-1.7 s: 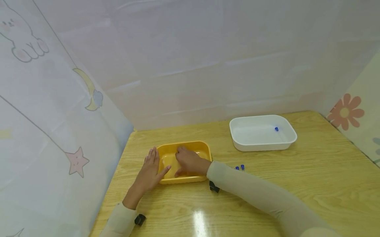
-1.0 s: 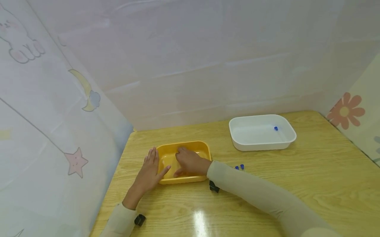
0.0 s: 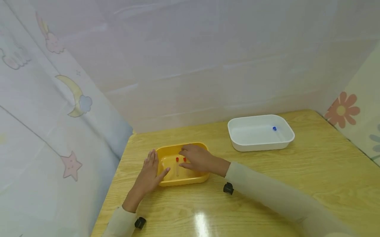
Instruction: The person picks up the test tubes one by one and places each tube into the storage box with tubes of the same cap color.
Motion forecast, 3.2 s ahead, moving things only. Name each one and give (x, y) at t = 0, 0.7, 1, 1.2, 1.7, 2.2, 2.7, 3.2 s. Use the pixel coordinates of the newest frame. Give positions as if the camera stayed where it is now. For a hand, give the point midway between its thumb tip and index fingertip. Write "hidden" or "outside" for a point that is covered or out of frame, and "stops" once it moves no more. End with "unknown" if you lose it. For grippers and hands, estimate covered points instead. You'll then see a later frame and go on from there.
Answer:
right hand: (183, 161) (193, 156) (201, 153) (207, 151) (221, 145) (235, 141) (246, 139) (258, 135)

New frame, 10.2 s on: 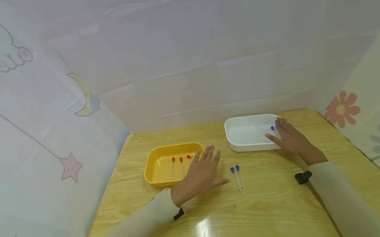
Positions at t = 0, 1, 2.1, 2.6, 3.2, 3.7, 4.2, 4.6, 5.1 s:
blue-capped test tube: (235, 178) (235, 178) (235, 178) (235, 178) (235, 178) (237, 179) (238, 178) (238, 174) (239, 164)
left hand: (229, 166) (235, 170) (242, 179) (242, 179) (242, 179) (242, 179) (243, 177) (242, 174) (242, 168)

